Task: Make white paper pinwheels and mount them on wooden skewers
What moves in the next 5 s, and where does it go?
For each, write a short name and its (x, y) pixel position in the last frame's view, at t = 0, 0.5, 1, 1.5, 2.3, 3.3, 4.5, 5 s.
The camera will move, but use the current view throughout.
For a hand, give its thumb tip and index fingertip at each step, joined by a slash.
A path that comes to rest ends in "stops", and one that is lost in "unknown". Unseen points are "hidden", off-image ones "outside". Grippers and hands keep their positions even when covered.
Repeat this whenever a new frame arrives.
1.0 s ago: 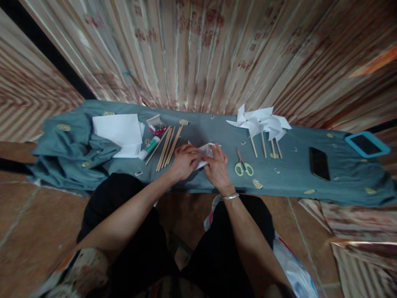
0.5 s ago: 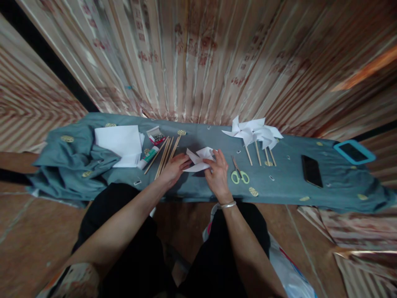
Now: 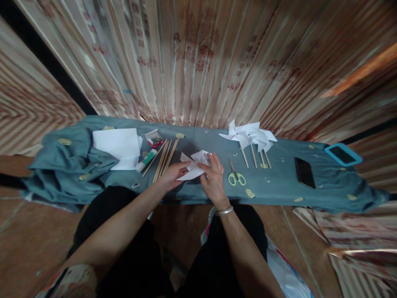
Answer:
white paper pinwheel: (195, 166) (195, 165) (193, 165) (193, 166) (192, 165) (183, 159) (126, 118) (125, 118)
left hand: (192, 163)/(195, 164) (195, 167)/(195, 165) (197, 167)/(194, 164) (197, 168)/(194, 165) (195, 166)/(191, 162) (185, 161)/(180, 158) (125, 118)/(125, 118) (125, 115)/(127, 117)
right hand: (204, 173)/(196, 166) (201, 175)/(195, 166) (193, 181)/(192, 166) (198, 176)/(193, 167) (206, 166)/(201, 159) (211, 153)/(209, 152) (161, 144)/(158, 145) (159, 140)/(156, 136)

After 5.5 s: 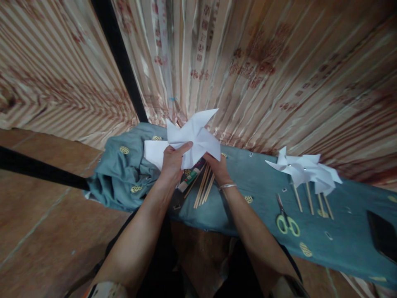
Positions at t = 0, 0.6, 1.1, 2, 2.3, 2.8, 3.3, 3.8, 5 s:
white paper pinwheel: (193, 142) (211, 155) (227, 173) (231, 177) (234, 177) (237, 181) (235, 182) stops
left hand: (197, 142)/(191, 141) (216, 158)/(208, 153) (228, 175)/(223, 171) (237, 180)/(227, 174) (237, 180)/(230, 175) (242, 186)/(237, 181) (242, 186)/(236, 181) (241, 186)/(236, 181) (245, 191)/(237, 183)
right hand: (203, 153)/(201, 152) (237, 187)/(235, 190) (243, 197)/(237, 197) (251, 203)/(242, 200) (259, 199)/(256, 198) (243, 190)/(241, 191) (241, 188)/(239, 187) stops

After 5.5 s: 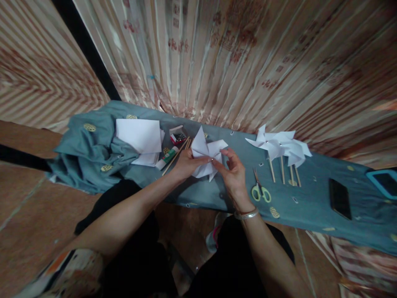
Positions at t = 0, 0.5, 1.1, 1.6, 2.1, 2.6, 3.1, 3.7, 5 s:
white paper pinwheel: (208, 155) (210, 156) (212, 159) (212, 160) (210, 160) (208, 157) (205, 155) (228, 159) (216, 156)
left hand: (214, 160)/(210, 155) (215, 160)/(209, 156) (215, 161)/(211, 158) (214, 160)/(209, 158) (213, 160)/(209, 157) (212, 156)/(207, 152) (205, 155)/(202, 150) (225, 162)/(224, 163) (218, 159)/(215, 155)
right hand: (212, 160)/(219, 152) (214, 159)/(230, 146) (213, 162)/(214, 159) (213, 161)/(214, 161) (211, 161)/(212, 162) (222, 155)/(222, 155) (231, 155)/(230, 152) (246, 157)/(244, 156) (224, 170)/(221, 169)

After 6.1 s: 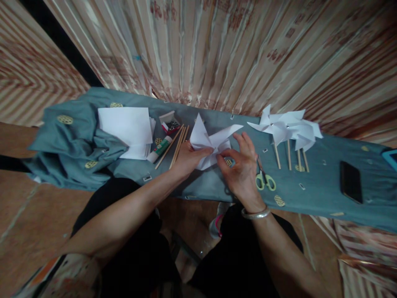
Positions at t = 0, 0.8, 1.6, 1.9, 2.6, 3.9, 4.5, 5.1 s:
white paper pinwheel: (213, 147) (214, 146) (141, 84) (149, 89) (156, 98) (181, 116) (188, 120) (196, 128)
left hand: (216, 150)/(211, 145) (215, 150)/(211, 146) (147, 87)/(139, 76) (152, 95)/(149, 89) (159, 101)/(155, 99) (187, 115)/(178, 110) (192, 121)/(184, 119) (202, 130)/(194, 124)
right hand: (220, 156)/(218, 159) (219, 156)/(217, 159) (221, 143)/(216, 141) (193, 143)/(189, 143) (192, 136)/(190, 138) (209, 155)/(206, 155) (208, 158)/(204, 157) (224, 154)/(217, 156)

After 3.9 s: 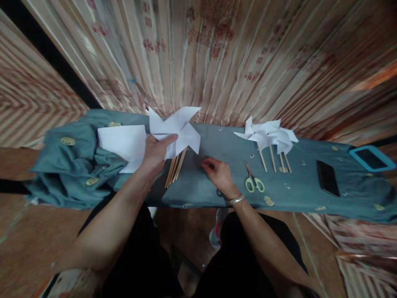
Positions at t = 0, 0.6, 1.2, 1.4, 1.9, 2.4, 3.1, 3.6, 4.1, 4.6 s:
white paper pinwheel: (177, 132) (183, 136) (190, 142) (197, 146) (200, 153) stops
left hand: (181, 132)/(173, 128) (186, 136)/(179, 135) (195, 143)/(188, 139) (200, 149)/(194, 147) (203, 157)/(199, 153) (203, 158)/(199, 155) (202, 159)/(200, 156) stops
right hand: (203, 164)/(200, 165) (202, 167)/(199, 166) (217, 163)/(211, 164) (224, 157)/(222, 157) (205, 159)/(204, 160) (204, 162)/(204, 162) stops

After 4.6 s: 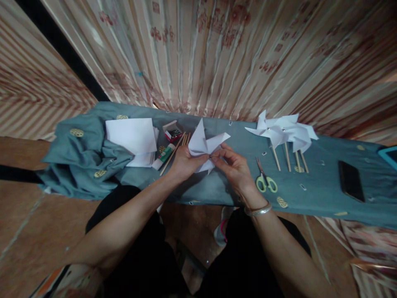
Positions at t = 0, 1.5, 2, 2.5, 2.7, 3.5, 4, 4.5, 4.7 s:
white paper pinwheel: (207, 149) (209, 149) (210, 152) (213, 156) (213, 156) (211, 159) (210, 160) stops
right hand: (211, 157)/(212, 159) (212, 155)/(220, 144) (213, 157)/(216, 155) (214, 160)/(215, 158) (214, 160)/(215, 159) (212, 160)/(213, 158) (212, 161)/(212, 158) (212, 163)/(213, 160) (212, 164)/(214, 161)

